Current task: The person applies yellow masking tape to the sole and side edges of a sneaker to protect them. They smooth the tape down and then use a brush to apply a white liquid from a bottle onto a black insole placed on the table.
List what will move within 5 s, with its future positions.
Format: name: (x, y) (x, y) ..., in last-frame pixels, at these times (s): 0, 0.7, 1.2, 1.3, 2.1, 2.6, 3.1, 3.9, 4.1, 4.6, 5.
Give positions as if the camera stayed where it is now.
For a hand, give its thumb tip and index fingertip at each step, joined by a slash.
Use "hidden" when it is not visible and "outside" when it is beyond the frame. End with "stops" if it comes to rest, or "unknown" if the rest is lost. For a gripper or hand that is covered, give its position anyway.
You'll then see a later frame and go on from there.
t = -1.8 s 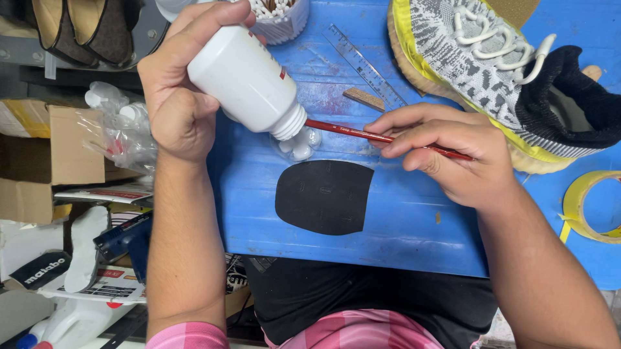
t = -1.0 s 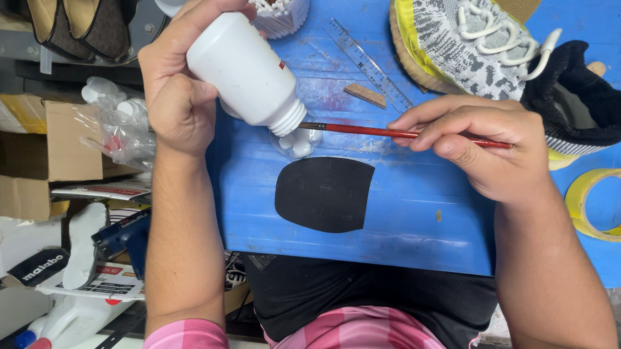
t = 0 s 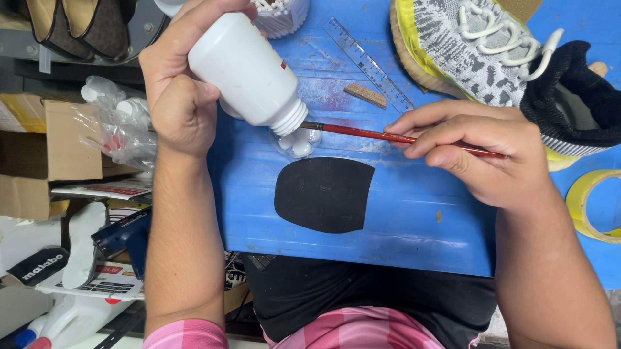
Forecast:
white plastic bottle: (246, 73) (238, 69) (244, 72) (243, 71) (234, 59) (233, 54) (215, 52) (209, 59) (204, 64) (198, 63) (224, 73)
red-handled paintbrush: (400, 139) (408, 133) (416, 140) (417, 140) (435, 147) (345, 141) (338, 124) (309, 148) (335, 161) (358, 135) (372, 124)
left hand: (206, 95)/(239, 2) (198, 86)/(225, 3) (196, 73)/(236, 5) (194, 67)/(232, 2) (175, 49)/outside (175, 47)/outside (160, 49)/outside (156, 53)/outside (156, 57)/outside (147, 78)/outside (178, 91)/outside
right hand: (424, 157)/(414, 146) (428, 151)/(422, 135) (434, 146)/(439, 135) (435, 146)/(439, 134) (458, 152)/(468, 138) (358, 168)/(375, 150) (326, 136)/(338, 118) (302, 167)/(310, 140) (331, 181)/(342, 159) (365, 145)/(373, 132) (392, 121)/(391, 120)

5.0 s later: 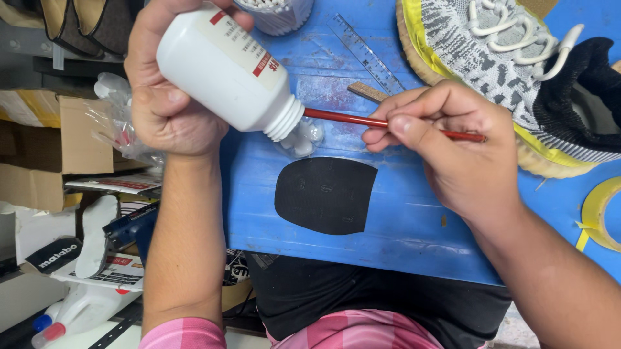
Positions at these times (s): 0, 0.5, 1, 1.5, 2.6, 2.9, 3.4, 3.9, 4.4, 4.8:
white plastic bottle: (226, 72) (222, 67) (225, 66) (241, 68) (245, 72) (244, 72) (251, 68) (258, 67) (244, 59) (240, 61)
red-handled paintbrush: (380, 123) (392, 118) (414, 124) (406, 143) (382, 158) (398, 154) (423, 149) (395, 155) (400, 146) (396, 131)
left hand: (179, 91)/outside (172, 81)/outside (172, 78)/(195, 0) (191, 84)/outside (199, 88)/(225, 1) (199, 87)/(221, 1) (201, 75)/(221, 16) (207, 75)/(223, 13) (195, 70)/(210, 11) (190, 75)/(204, 5)
right hand: (402, 120)/(401, 119) (438, 107)/(436, 123) (459, 116)/(453, 128) (424, 146)/(430, 144) (391, 169)/(399, 160) (412, 165)/(420, 156) (444, 153)/(461, 143) (407, 168)/(421, 158) (434, 160)/(434, 154) (440, 131)/(430, 145)

